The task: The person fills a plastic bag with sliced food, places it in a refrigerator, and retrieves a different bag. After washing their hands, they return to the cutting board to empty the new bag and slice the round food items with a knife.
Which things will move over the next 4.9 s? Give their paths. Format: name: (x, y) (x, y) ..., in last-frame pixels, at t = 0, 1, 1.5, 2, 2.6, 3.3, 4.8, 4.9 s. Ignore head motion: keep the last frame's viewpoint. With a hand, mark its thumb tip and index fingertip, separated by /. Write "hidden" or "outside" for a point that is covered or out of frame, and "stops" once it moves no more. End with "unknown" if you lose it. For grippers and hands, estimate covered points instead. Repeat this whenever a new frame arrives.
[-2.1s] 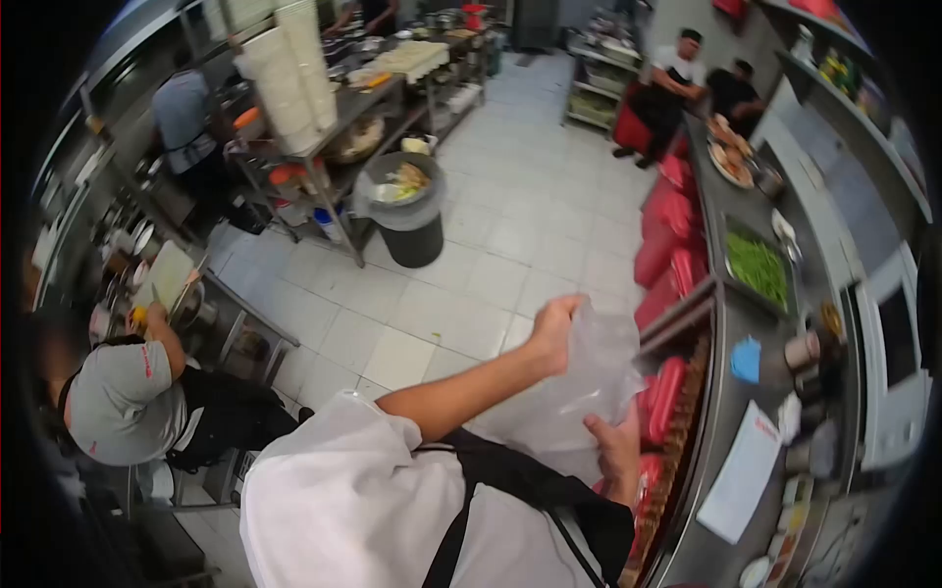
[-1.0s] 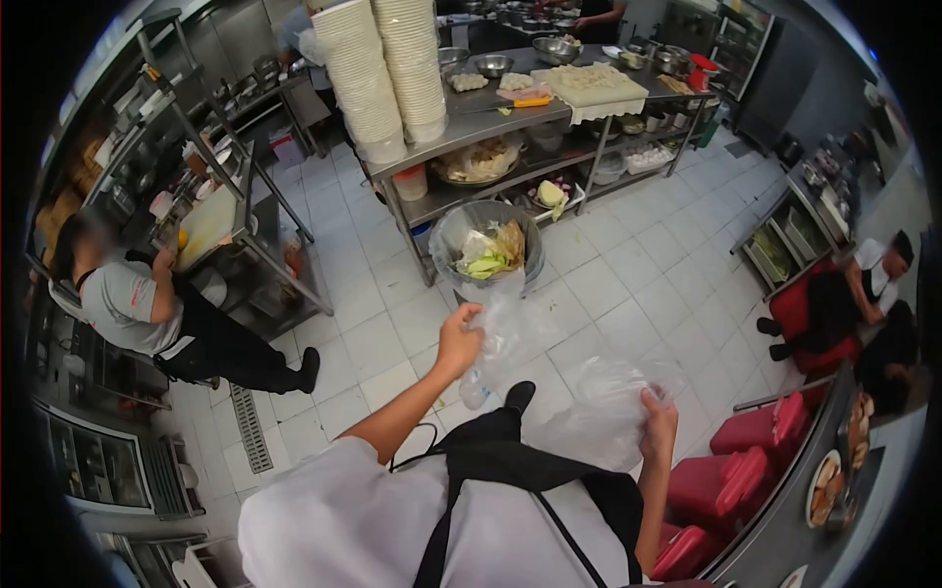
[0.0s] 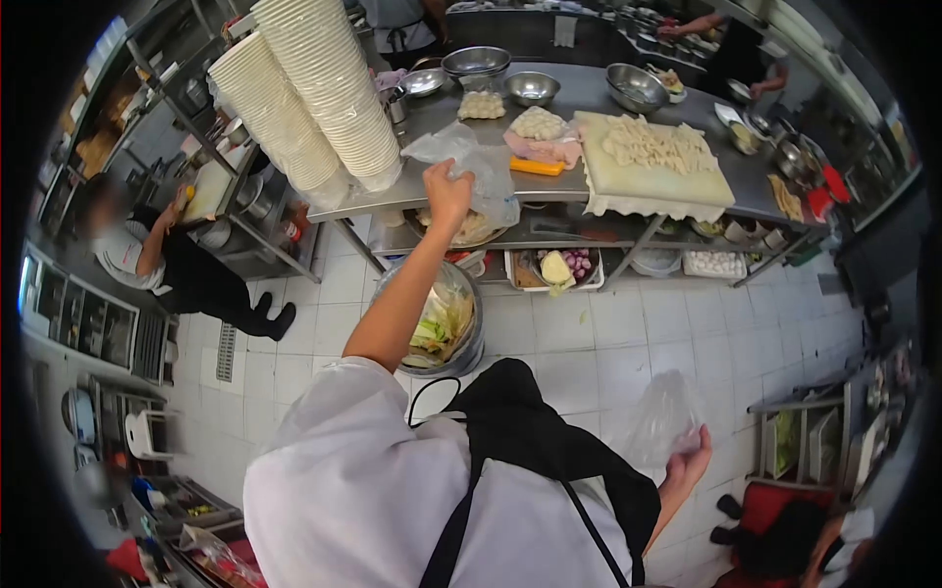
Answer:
clear plastic bag with blue print: (662, 422) (646, 138) (642, 66) (688, 133) (688, 93) (683, 109) (666, 81) (666, 83)
crumpled clear plastic bag: (471, 169) (453, 116) stops
bunch of pale sliced food strips: (655, 146) (655, 146) (655, 146) (655, 146) (667, 152) (700, 131) (658, 147) (658, 148)
left hand: (467, 175)/(453, 162) (615, 167)/(625, 127) (642, 83)/(636, 82) (662, 101)/(663, 100) (676, 77)/(672, 78) (665, 85)/(666, 88) (648, 46)/(645, 50) (648, 50)/(645, 55)
right hand: (704, 426)/(695, 420) (685, 119)/(677, 122) (681, 90)/(652, 86) (698, 134)/(685, 129) (682, 135)/(681, 125) (700, 93)/(692, 86) (683, 150)/(691, 132) (681, 150)/(688, 132)

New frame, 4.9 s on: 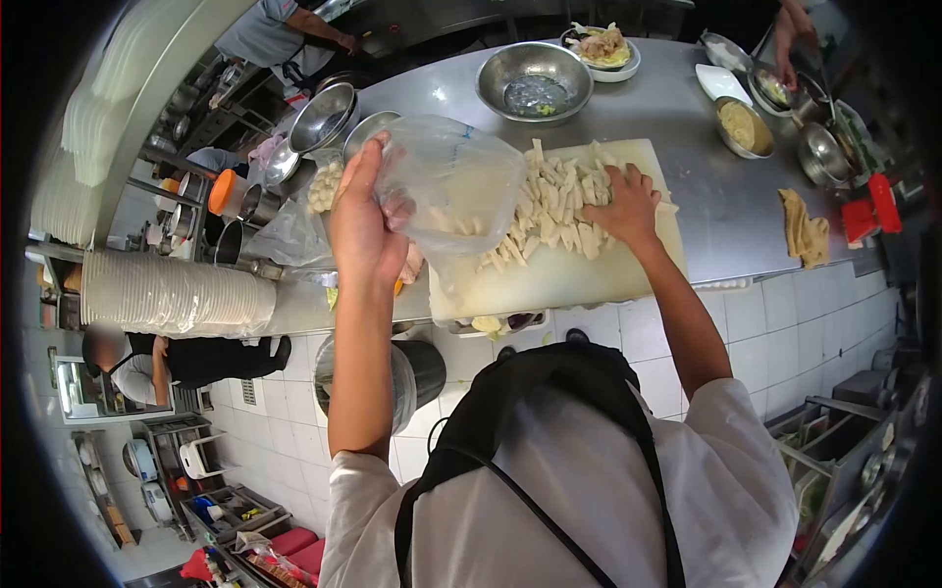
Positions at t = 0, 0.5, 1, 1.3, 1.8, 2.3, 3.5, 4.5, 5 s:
clear plastic bag with blue print: (446, 188) (464, 166) (503, 148) (521, 146) (481, 148) (363, 197) (348, 298) (424, 222) (449, 214)
bunch of pale sliced food strips: (556, 206) (561, 203) (587, 191) (616, 98) (547, 206) (547, 206) (547, 206) (557, 204) (574, 195)
left hand: (369, 146)/(386, 140) (375, 116)/(395, 108) (424, 86)/(440, 81) (453, 81)/(468, 76) (390, 85)/(410, 75) (225, 159)/(256, 128) (248, 289)/(262, 264) (325, 184)/(350, 168) (370, 173)/(387, 159)
right hand: (589, 214)/(610, 168) (599, 188)/(606, 164) (624, 138)/(621, 125) (608, 97)/(587, 74) (560, 141)/(554, 109) (585, 164)/(586, 151) (593, 174)/(599, 152) (573, 179)/(574, 162) (599, 134)/(599, 125)

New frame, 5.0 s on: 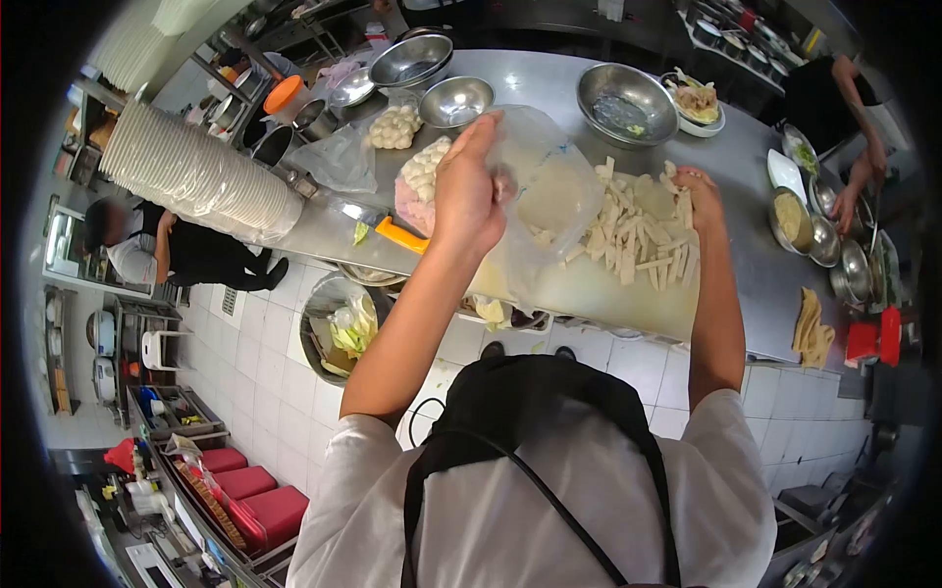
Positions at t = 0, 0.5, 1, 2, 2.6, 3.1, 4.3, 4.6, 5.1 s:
clear plastic bag with blue print: (542, 191) (554, 207) (508, 200) (518, 194) (516, 200) (510, 210) (508, 214) stops
bunch of pale sliced food strips: (636, 220) (634, 222) (611, 224) (611, 224) (609, 222) (622, 224) (606, 225) (602, 221) (614, 225)
left hand: (485, 122)/(501, 117) (532, 123)/(543, 118) (441, 139)/(456, 132) (447, 134)/(464, 131) (449, 132)/(466, 128) (445, 152)/(463, 145) (442, 149)/(455, 146) (444, 153)/(456, 151) (452, 151)/(465, 151)
right hand: (674, 176)/(675, 168) (532, 166)/(527, 159) (603, 161)/(619, 159) (679, 233)/(689, 221) (643, 234)/(650, 213) (673, 211)/(674, 203) (576, 230)/(612, 192) (596, 225)/(616, 194) (637, 216)/(638, 198)

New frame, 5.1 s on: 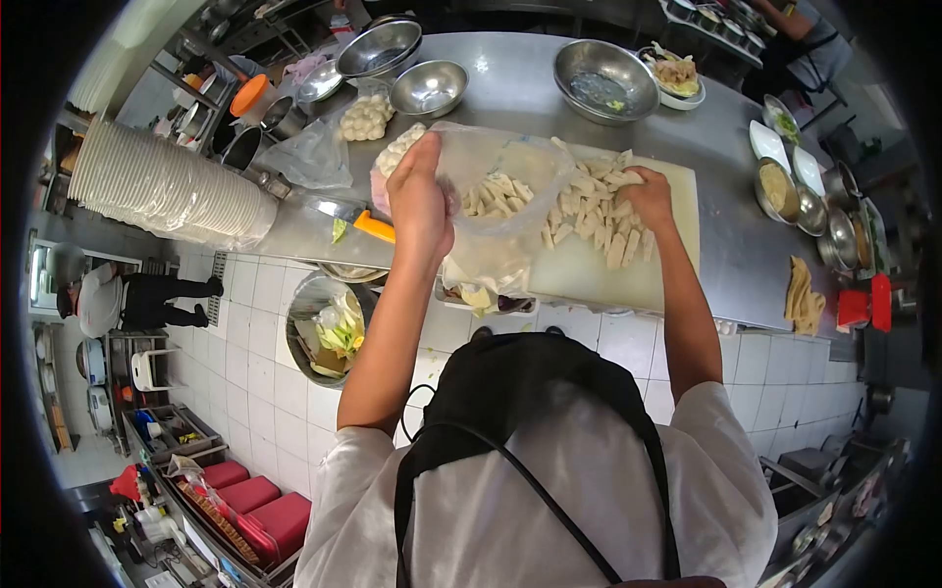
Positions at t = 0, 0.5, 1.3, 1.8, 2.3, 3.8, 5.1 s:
clear plastic bag with blue print: (497, 203) (510, 197) (485, 200) (488, 202) (487, 205) (473, 203) (490, 211)
bunch of pale sliced food strips: (601, 203) (653, 142) (587, 202) (585, 196) (584, 193) (480, 196) (495, 218)
left hand: (432, 137)/(445, 136) (459, 125)/(476, 128) (411, 142)/(424, 137) (405, 153)/(422, 150) (414, 145)/(427, 140) (381, 141)/(399, 143) (457, 124)/(476, 126)
right hand: (623, 192)/(623, 175) (666, 154)/(652, 123) (626, 213)/(659, 195) (547, 196)/(580, 166) (586, 193)/(595, 170) (613, 228)/(656, 211) (500, 157)/(502, 153)

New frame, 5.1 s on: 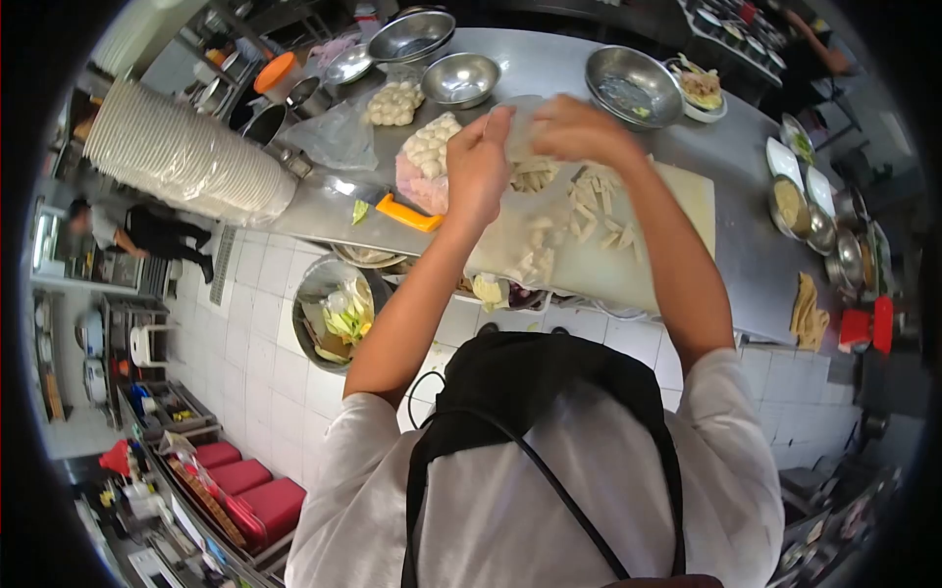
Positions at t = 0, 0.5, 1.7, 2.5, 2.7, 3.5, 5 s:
clear plastic bag with blue print: (527, 198) (505, 190) (541, 175) (522, 183) (519, 170) (514, 174) (538, 172)
bunch of pale sliced food strips: (533, 206) (508, 195) (541, 186) (525, 198) (517, 185) (526, 186) (534, 191)
left hand: (503, 110)/(519, 115) (426, 135)/(447, 137) (472, 95)/(491, 107) (478, 84)/(492, 99) (448, 105)/(457, 116) (410, 124)/(432, 143) (493, 99)/(497, 121)
right hand: (538, 149)/(538, 145) (620, 135)/(627, 131) (615, 166)/(618, 156) (534, 172)/(523, 149) (620, 112)/(607, 109) (611, 141)/(613, 137) (621, 180)/(615, 163)

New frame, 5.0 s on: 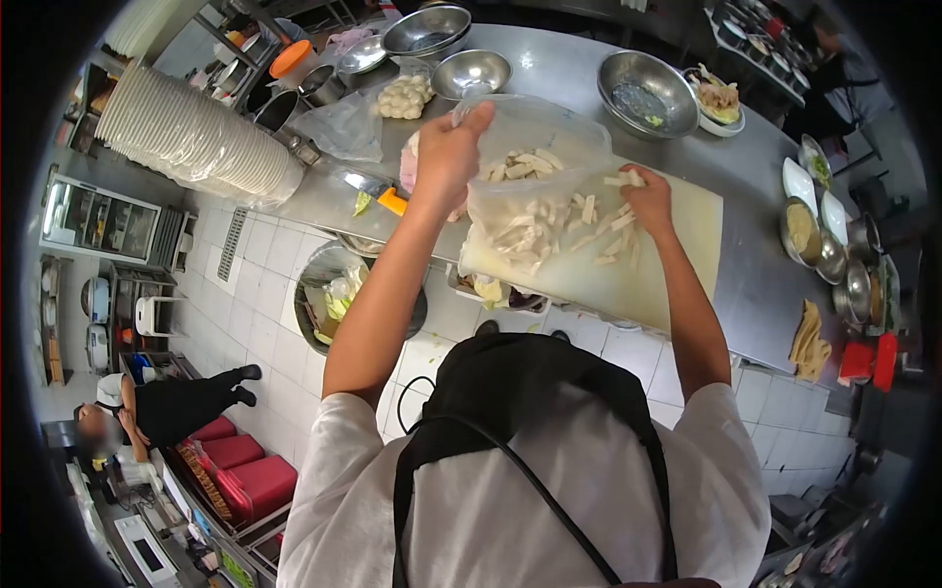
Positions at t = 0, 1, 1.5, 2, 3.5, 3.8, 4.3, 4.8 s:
clear plastic bag with blue print: (530, 179) (466, 190) (462, 197) (487, 190) (510, 178) (486, 185) (501, 190) (518, 177)
bunch of pale sliced food strips: (524, 198) (482, 205) (478, 210) (491, 202) (507, 197) (496, 198) (501, 202) (509, 211)
left hand: (487, 102)/(492, 124) (368, 131)/(393, 134) (355, 150)/(381, 150) (403, 108)/(429, 117) (449, 72)/(467, 87) (388, 110)/(411, 119) (427, 105)/(450, 118) (487, 84)/(500, 96)
right hand: (625, 190)/(621, 172) (605, 243)/(649, 211) (531, 223)/(543, 172) (551, 217)/(555, 193) (594, 163)/(601, 140) (581, 250)/(633, 208) (568, 212)/(569, 194) (638, 161)/(645, 147)

